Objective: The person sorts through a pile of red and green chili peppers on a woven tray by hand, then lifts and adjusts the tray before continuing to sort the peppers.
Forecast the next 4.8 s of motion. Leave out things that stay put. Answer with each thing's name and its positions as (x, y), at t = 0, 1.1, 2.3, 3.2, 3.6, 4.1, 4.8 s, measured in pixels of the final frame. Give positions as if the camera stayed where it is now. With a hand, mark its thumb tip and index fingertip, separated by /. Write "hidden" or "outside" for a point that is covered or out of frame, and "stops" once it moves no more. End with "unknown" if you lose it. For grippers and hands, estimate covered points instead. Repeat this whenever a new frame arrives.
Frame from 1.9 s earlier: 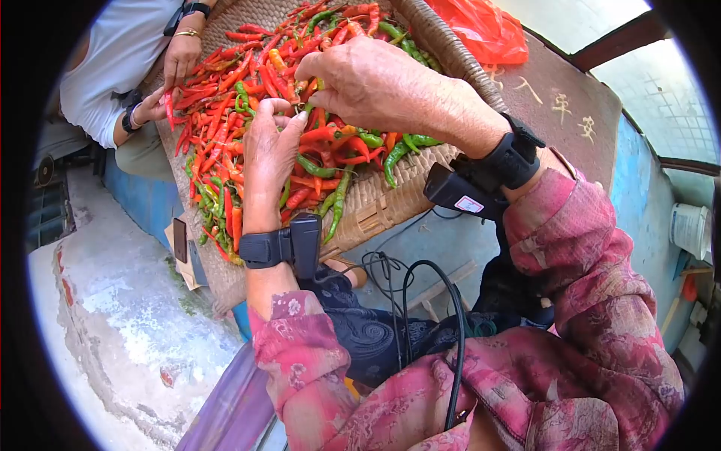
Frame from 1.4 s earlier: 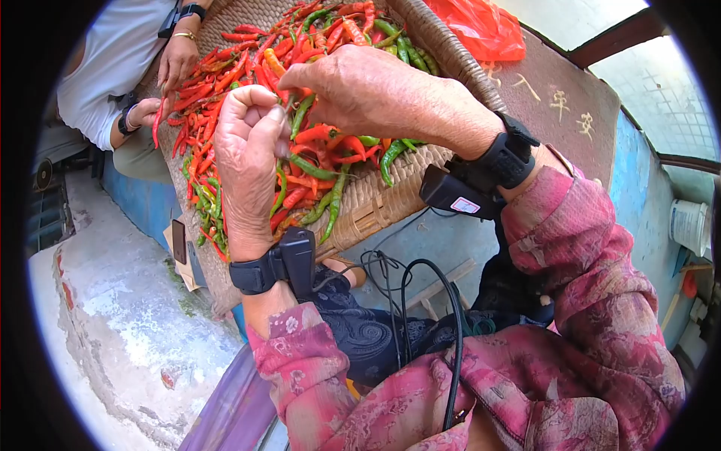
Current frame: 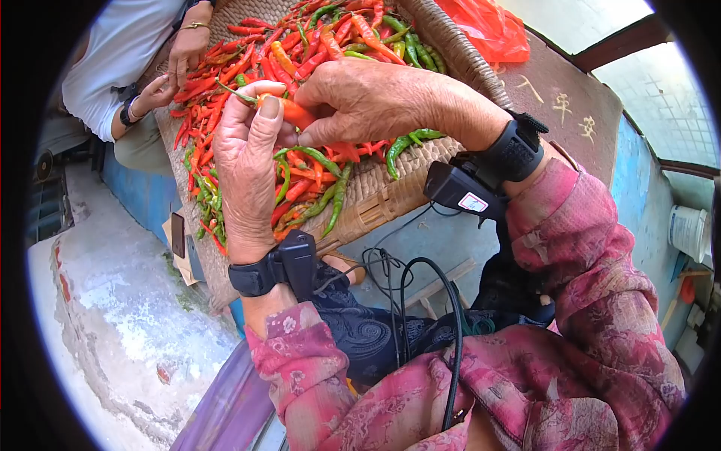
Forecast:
orange chili pepper: hidden hidden hidden (286, 142) (285, 60) hidden hidden
left hand: (270, 94)/(277, 85) (307, 172)/(313, 160) (327, 178)/(311, 167) (253, 137)/(279, 125) (285, 134)/(292, 118) (316, 146)/(317, 137) (272, 130)/(260, 114)
right hand: (302, 142)/(331, 122) (313, 97)/(310, 88) (304, 28)/(321, 16) (306, 157)/(302, 134) (299, 98)/(321, 88) (297, 54)/(308, 47) outside/(307, 18)

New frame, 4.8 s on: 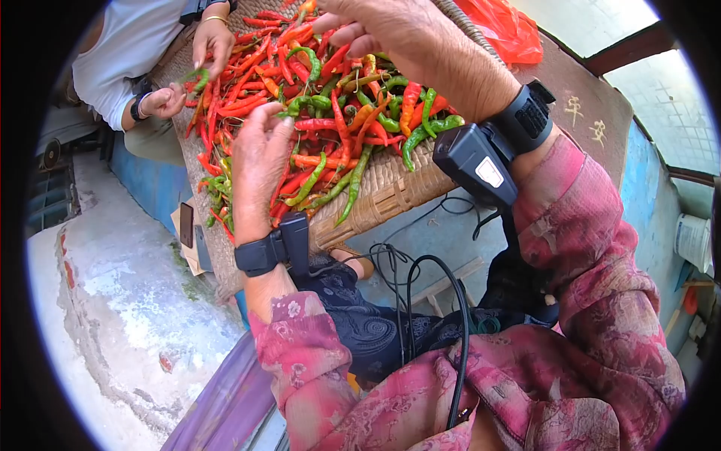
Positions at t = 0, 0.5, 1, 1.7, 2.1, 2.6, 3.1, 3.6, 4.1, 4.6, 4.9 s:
long red chili pepper: hidden (327, 131) (324, 135) (321, 140) (309, 129) (286, 47) (283, 24) (281, 26) hidden hidden hidden
curved green chili pepper: hidden hidden hidden hidden hidden hidden hidden (282, 98) (262, 118) (284, 113) (276, 100)
long green chili pepper: hidden hidden hidden hidden hidden hidden hidden (308, 126) (293, 165) (317, 150) (328, 130)
left hand: (287, 121)/(276, 105) (311, 135)/(310, 125) (291, 128)/(288, 124) (312, 155)/(302, 136) (318, 133)/(319, 122) (255, 112)/(256, 107) (295, 137)/(291, 108) (271, 106)/(282, 108) (236, 140)/(258, 142) (277, 130)/(286, 115) (306, 121)/(307, 104)
right hand: outside/(327, 11) (319, 66)/(313, 64) (310, 130)/(297, 119) (311, 64)/(314, 64) (315, 97)/(316, 90) (293, 90)/(309, 97) (294, 61)/(313, 76) (306, 62)/(318, 66) (300, 52)/(298, 28) (295, 126)/(311, 108) (305, 89)/(315, 83)

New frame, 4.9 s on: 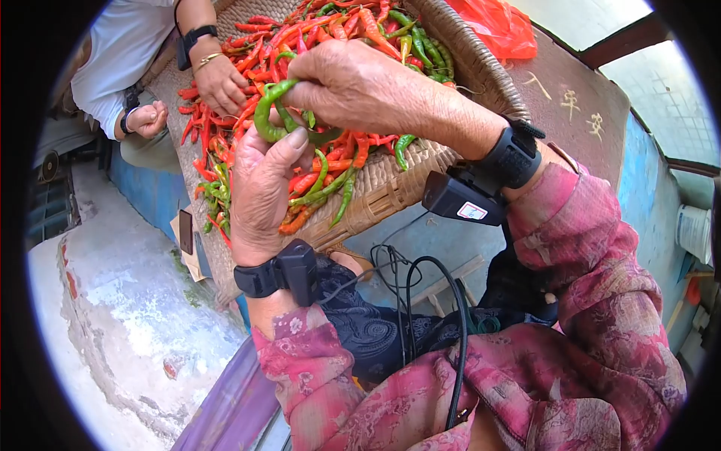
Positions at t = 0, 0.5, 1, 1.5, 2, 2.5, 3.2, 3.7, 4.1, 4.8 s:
curved green chili pepper: (266, 108) (266, 114) (282, 120) (293, 109) (292, 86) (293, 94) (308, 47) hidden hidden hidden
long green chili pepper: (320, 136) (295, 114) (272, 94) (269, 97) (265, 70) (265, 79) (291, 28) hidden hidden hidden
left hand: (297, 129)/(298, 111) (277, 124)/(286, 105) (290, 115)/(299, 114) (308, 129)/(305, 121) (357, 148)/(340, 123) (353, 159)/(345, 149) (306, 148)/(302, 140) (326, 179)/(314, 154) (320, 178)/(318, 159) (222, 133)/(218, 124)
right hand: (295, 95)/(305, 88) (278, 151)/(305, 125) (289, 134)/(298, 101) (285, 138)/(303, 104) (277, 110)/(298, 78) (285, 122)/(295, 84) (312, 56)/(307, 24) (308, 93)/(311, 84) (315, 107)/(318, 101) (294, 110)/(297, 106)

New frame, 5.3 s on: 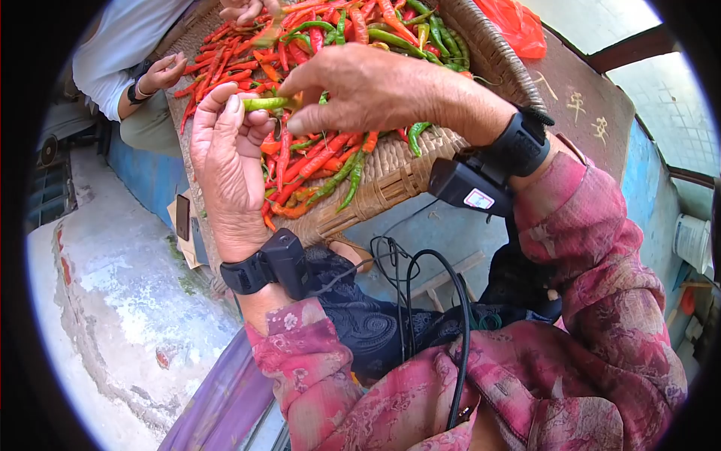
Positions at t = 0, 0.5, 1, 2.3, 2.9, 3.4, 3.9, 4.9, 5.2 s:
light green chili pepper: (268, 104) (325, 16) hidden hidden hidden hidden hidden hidden hidden
bunch of red and green chili peppers: hidden (324, 166) (324, 166) (336, 152) (336, 150) (342, 148) (327, 127) (231, 117) (240, 115)
left hand: (230, 101)/(231, 87) (304, 117)/(277, 93) (333, 106)/(310, 77) (352, 170)/(313, 109) (350, 163)/(321, 107) (349, 167)/(331, 135) (339, 143)/(338, 115) (221, 98)/(230, 73) (242, 95)/(250, 73)
right hand: (295, 121)/(307, 104) (339, 14)/(353, 16) (359, 13)/(370, 25) (350, 63)/(357, 61) (342, 66)/(345, 61) (342, 85)/(342, 74) (357, 86)/(350, 74) (346, 77)/(347, 66) (342, 85)/(342, 70)

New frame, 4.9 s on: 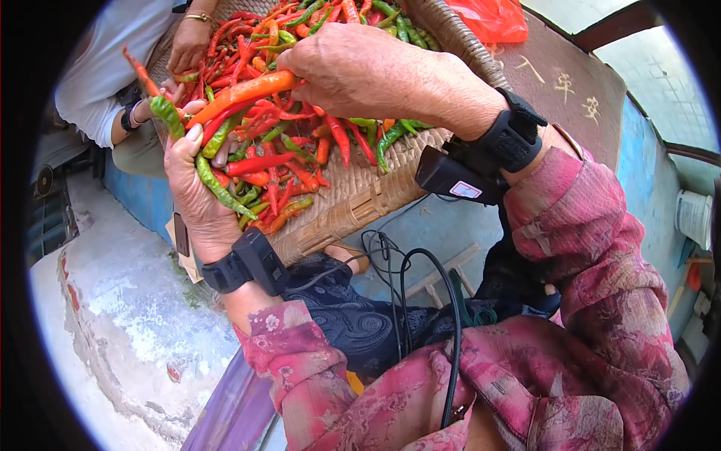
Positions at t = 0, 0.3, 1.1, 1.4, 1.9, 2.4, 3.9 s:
bunch of red and green chili peppers: (208, 141) (216, 138) (226, 136) (230, 146) (225, 151) (227, 152) (245, 155)
long orange chili pepper: (243, 94) (255, 98) (315, 21) stops
slim red chili pepper: hidden hidden (255, 116) (258, 129) (256, 130) (252, 105) (286, 77)
thick red chili pepper: hidden hidden (276, 125) (281, 140) (278, 154) (276, 168) (277, 168)
left hand: (192, 130)/(199, 103) (211, 124)/(217, 100) (226, 133)/(230, 98) (231, 146)/(241, 113) (221, 136)/(229, 113) (231, 115)/(227, 105) (250, 114)/(248, 105)
right hand: (305, 91)/(307, 79) (302, 100)/(303, 84) (291, 83)/(291, 72) (269, 112)/(280, 101) (282, 144)/(277, 121) (274, 103)/(290, 93) (291, 186)/(301, 162)

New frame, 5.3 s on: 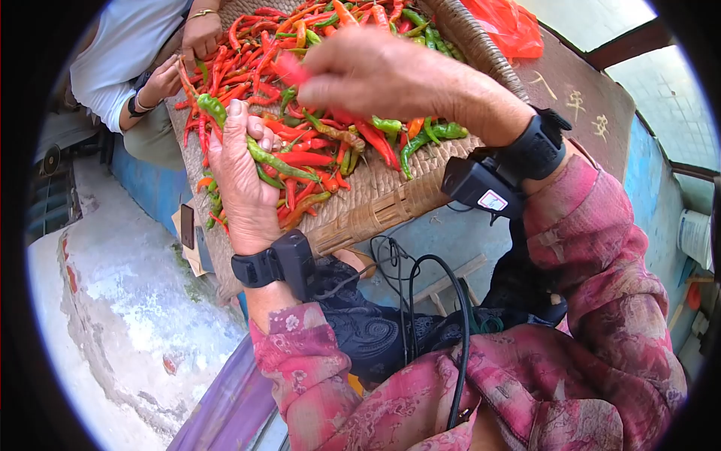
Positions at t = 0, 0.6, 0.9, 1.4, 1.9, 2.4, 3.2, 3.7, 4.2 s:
bunch of red and green chili peppers: (250, 147) (243, 160) (204, 181) (229, 164) (222, 172) (217, 149) (259, 81) (243, 112) (232, 139)
thin curled green chili pepper: hidden (285, 154) (302, 80) hidden hidden hidden hidden hidden hidden
tapered red chili pepper: (302, 159) (308, 172) (259, 158) (298, 177) hidden hidden hidden hidden hidden
left hand: (234, 104)/(241, 104) (202, 117)/(229, 103) (153, 153)/(173, 134) (187, 130)/(214, 106) (176, 135)/(204, 119) (205, 110)/(212, 118) (266, 97)/(297, 97) (255, 123)/(274, 125) (244, 134)/(267, 136)
right hand: (309, 91)/(324, 82) (308, 140)/(322, 129) (332, 78)/(346, 72) (287, 158)/(300, 144) (305, 38)/(325, 39) (306, 159)/(324, 147) (266, 77)/(291, 88) (254, 79)/(267, 96) (285, 9)/(283, 37)

